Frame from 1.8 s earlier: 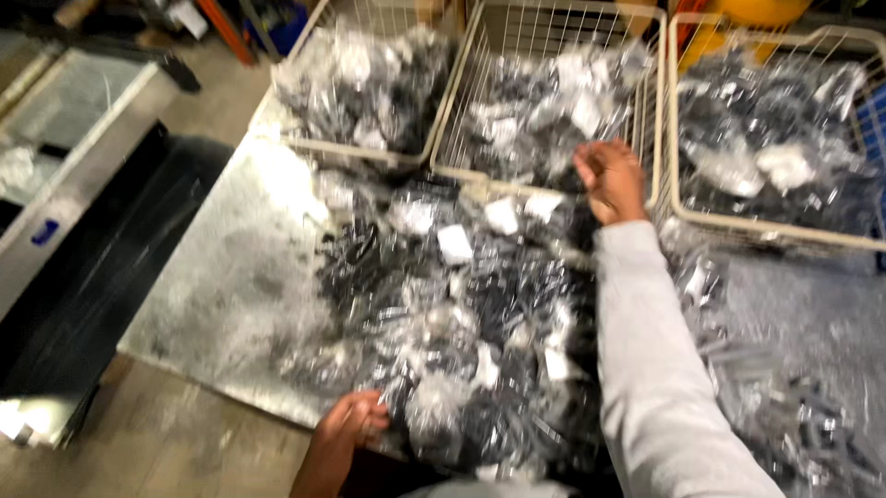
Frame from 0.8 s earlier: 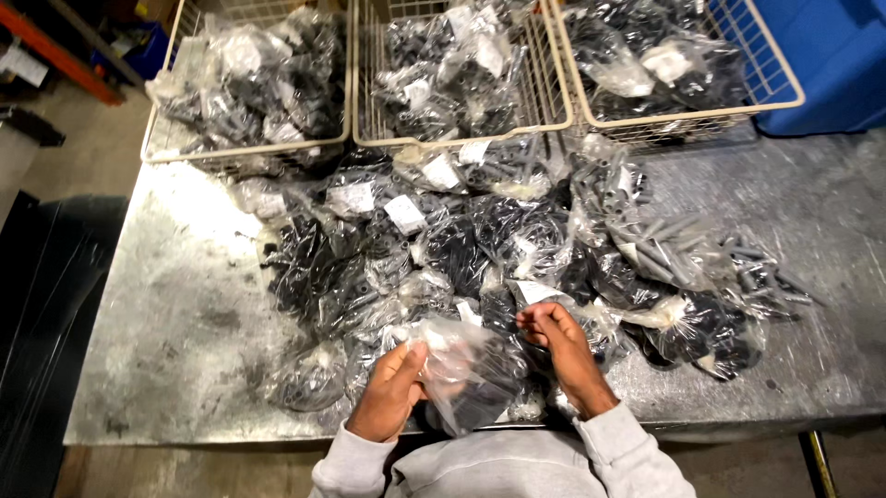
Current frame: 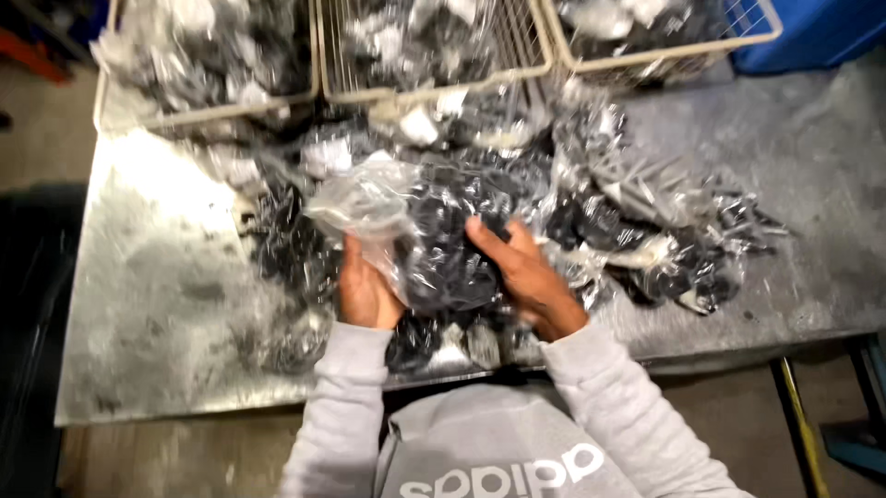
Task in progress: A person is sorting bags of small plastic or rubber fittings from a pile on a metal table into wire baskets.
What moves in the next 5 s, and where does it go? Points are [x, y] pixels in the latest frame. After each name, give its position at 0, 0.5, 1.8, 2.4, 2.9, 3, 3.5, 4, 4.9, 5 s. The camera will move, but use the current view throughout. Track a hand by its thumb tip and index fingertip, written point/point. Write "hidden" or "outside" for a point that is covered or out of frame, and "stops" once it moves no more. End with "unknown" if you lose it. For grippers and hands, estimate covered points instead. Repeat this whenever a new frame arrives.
clear bag of black fittings: [436, 238] [428, 258] [433, 266] [436, 243] [469, 270] [481, 264] [583, 148] [661, 9] outside outside
clear bag of grey tubes: [651, 190] [651, 190] [651, 190] [651, 190] [651, 190] [651, 190] hidden hidden [642, 181] [634, 176]
left hand: [346, 229]/[375, 200] [408, 260]/[408, 249] [351, 239]/[425, 216] [340, 235]/[386, 188] [404, 239]/[384, 238] [418, 237]/[408, 222] [522, 108]/[520, 107] outside/[583, 14] [441, 216]/[454, 222] [432, 259]/[441, 257]
right hand: [469, 217]/[465, 226] [488, 249]/[485, 263] [459, 337]/[430, 281] [541, 251]/[505, 267] [514, 270]/[488, 272] [521, 267]/[519, 268] [619, 146]/[600, 149] [761, 34]/[718, 39] [605, 198]/[633, 165] [609, 189]/[625, 162]

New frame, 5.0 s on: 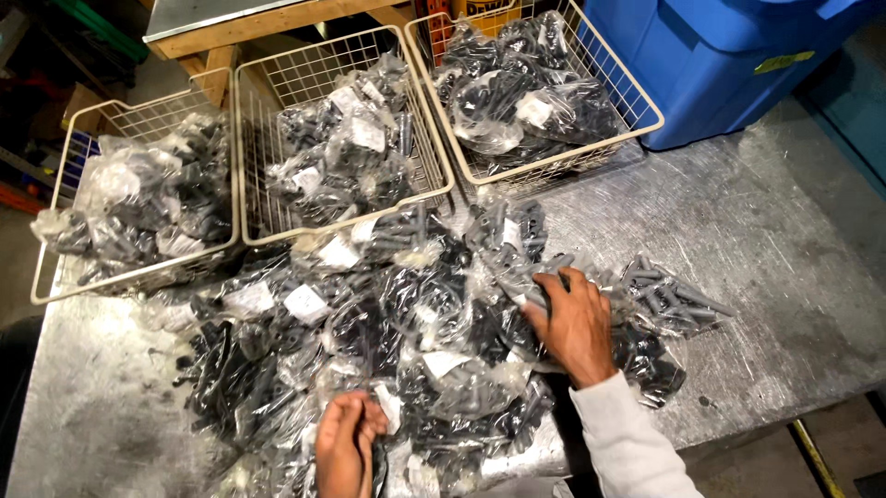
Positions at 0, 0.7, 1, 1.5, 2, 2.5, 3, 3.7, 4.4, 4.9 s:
clear bag of grey tubes: [548, 288] [428, 333] [387, 371] [372, 382] [324, 382] [381, 364] [331, 206] [319, 209] stops
clear bag of black rubber parts: hidden hidden hidden hidden hidden hidden [315, 468] [315, 468] [315, 468] [338, 473]
left hand: [356, 402]/[365, 399] [369, 375]/[416, 357] [366, 377]/[378, 339] [325, 385]/[361, 357] [328, 381]/[351, 360] [333, 374]/[348, 349] [255, 457]/[256, 439] [244, 476]/[253, 461] [327, 440]/[302, 412] [348, 446]/[331, 417]
right hand: [525, 304]/[537, 274] [478, 332]/[477, 324] [425, 399]/[457, 331] [412, 372]/[443, 326] [381, 389]/[396, 331] [402, 364]/[402, 350] [344, 191]/[342, 191] [383, 181]/[388, 173] [454, 421]/[458, 388] [462, 392]/[469, 383]

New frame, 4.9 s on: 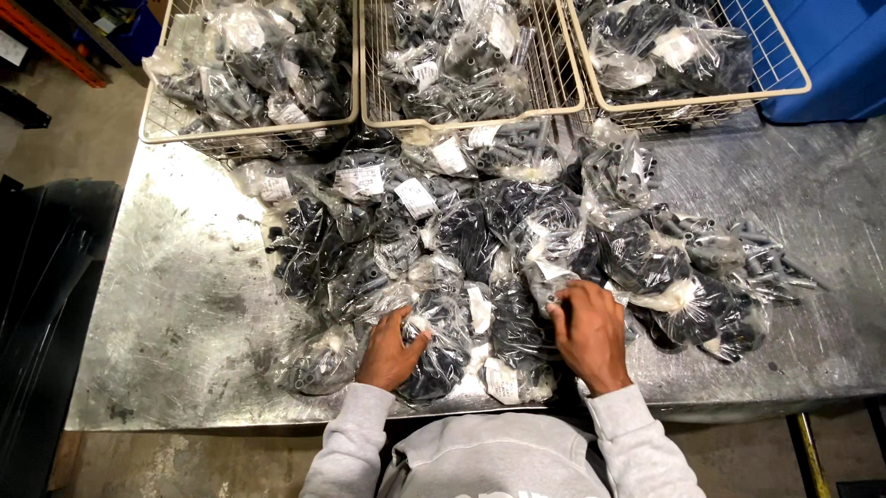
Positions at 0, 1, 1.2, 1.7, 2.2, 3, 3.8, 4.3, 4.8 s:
clear bag of black rubber parts: [433, 351] [427, 314] [445, 305] [476, 289] [474, 284] [488, 285] [502, 305] [490, 300] [495, 309]
small bag of short grey tubes: [556, 290] [500, 282] stops
left hand: [428, 337]/[410, 311] [405, 295]/[398, 295] [401, 282]/[412, 292] [414, 242]/[435, 253] [361, 253]/[377, 257] [427, 287]/[429, 275] [414, 290]/[427, 275] [440, 297]/[435, 280] [454, 295]/[452, 274]
right hand: [552, 308]/[559, 301] [513, 287]/[522, 266] [511, 281]/[508, 266] [526, 255]/[466, 267] [575, 256]/[505, 257] [561, 283]/[544, 245] [557, 271]/[534, 271] [544, 275]/[525, 275] [547, 286]/[525, 277]

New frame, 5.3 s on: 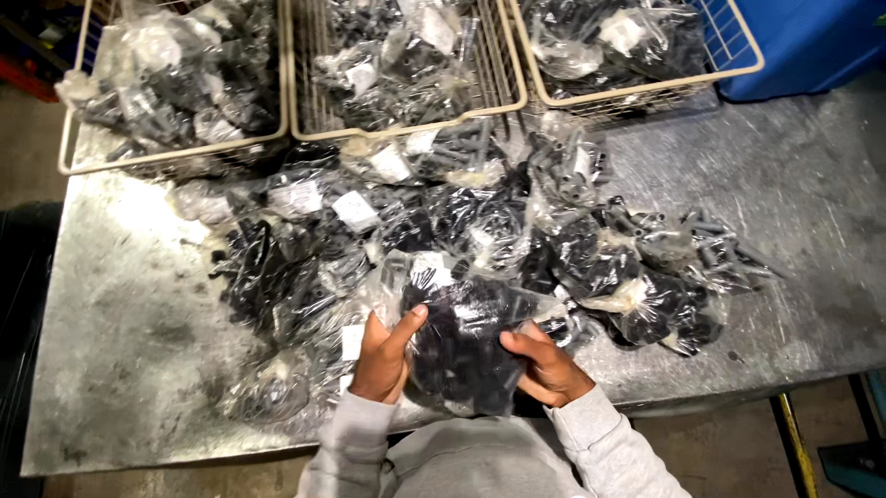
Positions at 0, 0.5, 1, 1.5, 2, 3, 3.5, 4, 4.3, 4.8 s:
clear bag of black rubber parts: [461, 335] [517, 305] [618, 28] [612, 42] stops
small bag of short grey tubes: hidden hidden [444, 296] [444, 296] [444, 296] [418, 327] [389, 374] [380, 356] [379, 350] [357, 350]
left hand: [417, 306]/[414, 284] [424, 289]/[433, 277] [314, 366]/[323, 356] [297, 389]/[307, 378] [326, 390]/[336, 382] [349, 350]/[390, 325] [368, 338]/[375, 326] [355, 354]/[354, 322] [350, 354]/[355, 328] [328, 357]/[339, 331]
right hand: [515, 343]/[501, 333] [586, 291]/[551, 279] outside/[655, 7] outside [593, 208]/[598, 199] [477, 313]/[450, 297] [425, 379]/[423, 368] [437, 336]/[409, 326] [438, 335]/[418, 330] [428, 328]/[401, 323]

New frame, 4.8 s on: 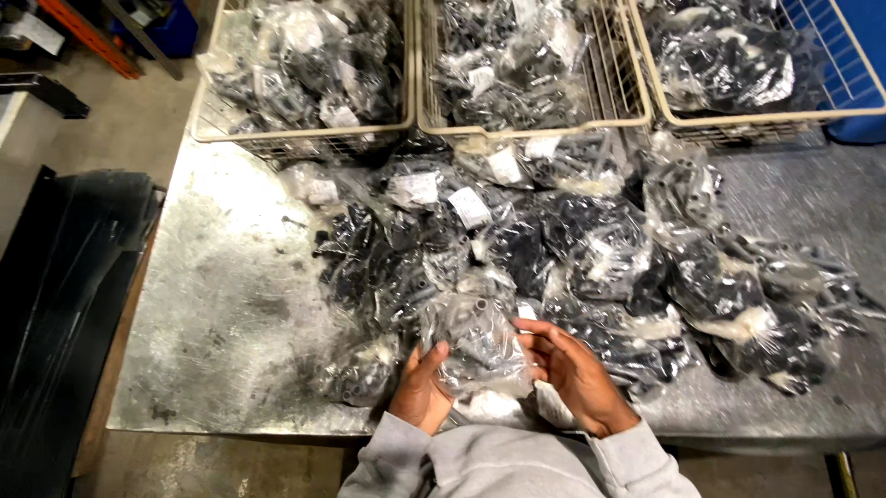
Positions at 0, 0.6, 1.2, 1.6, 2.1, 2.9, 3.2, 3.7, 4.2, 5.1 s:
small bag of short grey tubes: [478, 342] [355, 152] [369, 87] stops
small knotted bag of grey fittings: [363, 372] [363, 372] [363, 372] [368, 363] [365, 367] [440, 376] [439, 374] [391, 287] [321, 6] hidden
left hand: [445, 345]/[447, 322] [329, 129]/[333, 135] [296, 85]/[278, 78] [363, 358]/[353, 338] [339, 351]/[353, 352] [424, 371]/[428, 360] [446, 385]/[441, 359] [375, 292]/[361, 278] [319, 3]/[310, 11] [416, 365]/[407, 364]
right hand: [552, 329]/[516, 321] [571, 339]/[547, 339] [576, 342]/[556, 341] [535, 341]/[523, 345] [486, 367]/[475, 368] [474, 384]/[478, 347] [463, 381]/[474, 337] [520, 362]/[512, 352] [536, 358]/[532, 350] [491, 365]/[482, 365]

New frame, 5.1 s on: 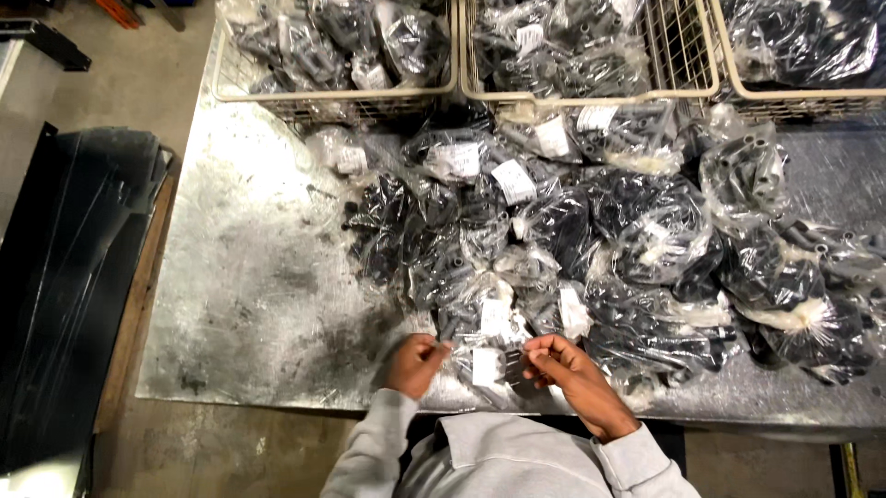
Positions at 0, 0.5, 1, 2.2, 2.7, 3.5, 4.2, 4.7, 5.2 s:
knotted bag of long grey tubes: [491, 368] [491, 368] [525, 370] [628, 323] [677, 321] [609, 284] [550, 10] [563, 13] [563, 13]
left hand: [450, 345]/[439, 343] [463, 352]/[459, 361] [502, 367]/[478, 385] [591, 336]/[576, 314] [579, 326]/[558, 304] [559, 300]/[547, 282] [446, 349]/[451, 340] [512, 303]/[513, 303] [568, 226]/[526, 208]
right hand: [535, 351]/[524, 351] [550, 369]/[538, 365] [573, 363]/[563, 354] [676, 314]/[626, 292] [709, 294]/[634, 276] [638, 294]/[627, 272] [572, 34]/[566, 33] [630, 247]/[624, 277] [692, 325]/[683, 319]

